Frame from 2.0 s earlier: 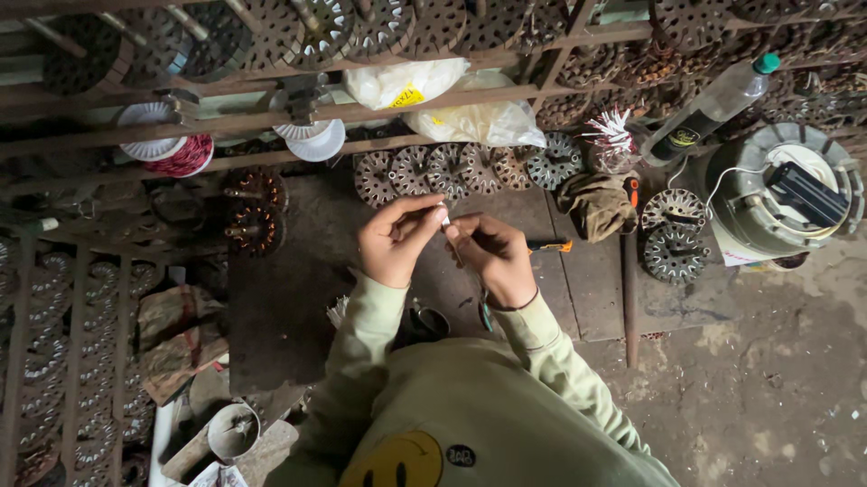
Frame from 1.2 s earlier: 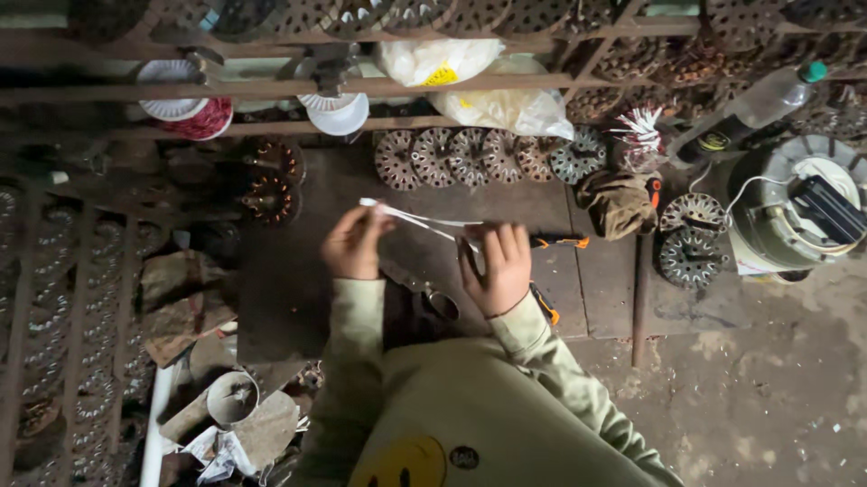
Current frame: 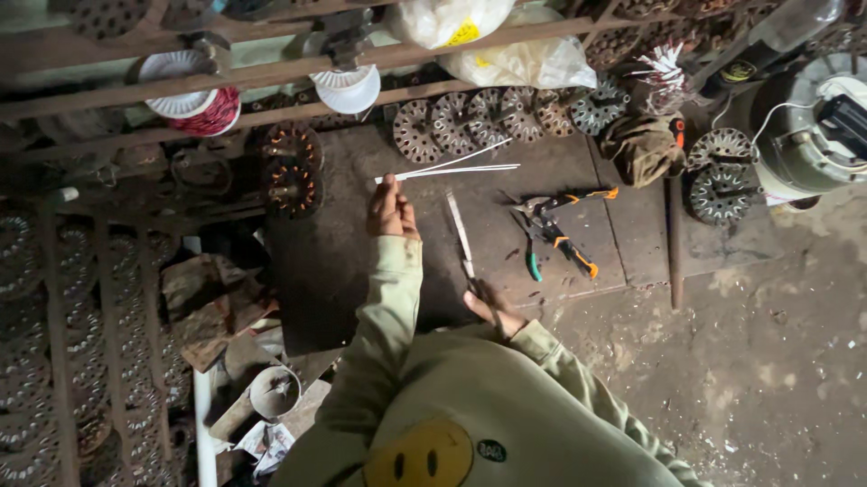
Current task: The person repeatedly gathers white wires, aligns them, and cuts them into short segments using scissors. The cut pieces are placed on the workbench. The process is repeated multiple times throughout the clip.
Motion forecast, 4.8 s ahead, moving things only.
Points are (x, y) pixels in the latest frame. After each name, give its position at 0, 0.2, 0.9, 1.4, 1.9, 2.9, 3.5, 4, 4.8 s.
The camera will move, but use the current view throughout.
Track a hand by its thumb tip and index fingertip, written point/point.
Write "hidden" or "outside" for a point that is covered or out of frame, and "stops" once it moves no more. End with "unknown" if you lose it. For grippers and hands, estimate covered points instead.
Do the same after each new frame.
bunch of white wires: (444, 168) (476, 167) (504, 170) (510, 167) (492, 157) (463, 199) (463, 199) (463, 199) (477, 212)
large metal scissors: (467, 262) (466, 243) (472, 211) (487, 204) (502, 207) (462, 240) (476, 275) stops
left hand: (389, 184)/(388, 182) (419, 178)/(418, 179) (456, 183)/(457, 190) (473, 176)/(470, 181) (475, 171)/(473, 175) (430, 207)/(427, 212) (391, 276)/(380, 278) (379, 242)/(368, 242) (368, 174)/(366, 174)
right hand: (465, 300)/(471, 288) (458, 284)/(461, 274) (469, 256)/(465, 230) (482, 257)/(471, 231) (497, 261)/(489, 247) (472, 279)/(465, 273) (486, 300)/(496, 269) (468, 239)/(453, 224) (464, 230)/(456, 222)

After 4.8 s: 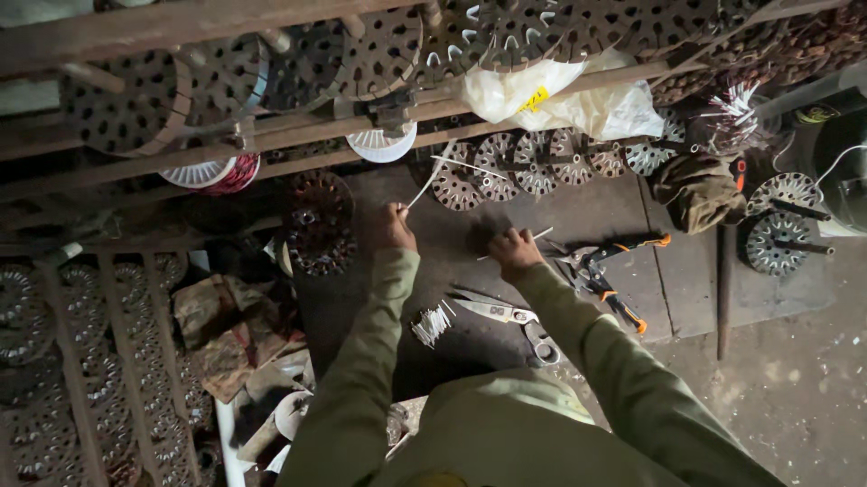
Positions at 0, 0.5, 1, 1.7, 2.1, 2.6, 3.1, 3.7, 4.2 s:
bunch of white wires: (518, 243) (412, 243) (458, 258) (556, 275) (593, 313) (633, 334) (667, 338) (659, 342) (674, 351)
left hand: (404, 205)/(402, 205) (394, 281)/(388, 278) (415, 296)/(408, 292) (541, 299)/(524, 263) (585, 319)/(574, 283) (624, 336)/(619, 307) (664, 351)/(664, 327) (655, 355)/(653, 324) (678, 367)/(677, 346)
right hand: (502, 261)/(493, 251) (463, 168)/(464, 156) (471, 219)/(452, 205) (578, 306)/(575, 303) (615, 350)/(610, 348) (654, 372)/(641, 363) (689, 375)/(659, 368) stops

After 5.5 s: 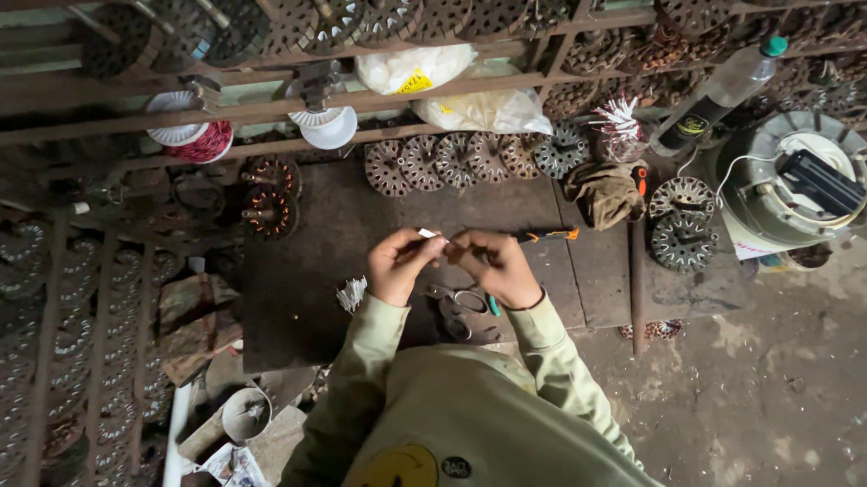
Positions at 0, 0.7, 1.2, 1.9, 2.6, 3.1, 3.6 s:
bunch of white wires: (436, 238) (400, 198) (394, 196) (404, 194) (458, 180) (464, 185) (492, 202)
large metal scissors: (450, 302) (439, 295) (452, 296) (454, 295) (435, 222) (440, 225) (469, 242)
left hand: (435, 244)/(434, 237) (357, 208)/(355, 207) (352, 209)/(349, 209) (364, 204)/(362, 205) (413, 197)/(408, 197) (422, 192)/(416, 193) (457, 208)/(453, 208)
right hand: (450, 254)/(447, 250) (459, 324)/(466, 301) (457, 335)/(468, 320) (455, 325)/(462, 326) (422, 274)/(424, 265) (429, 276)/(433, 266) (461, 288)/(459, 281)

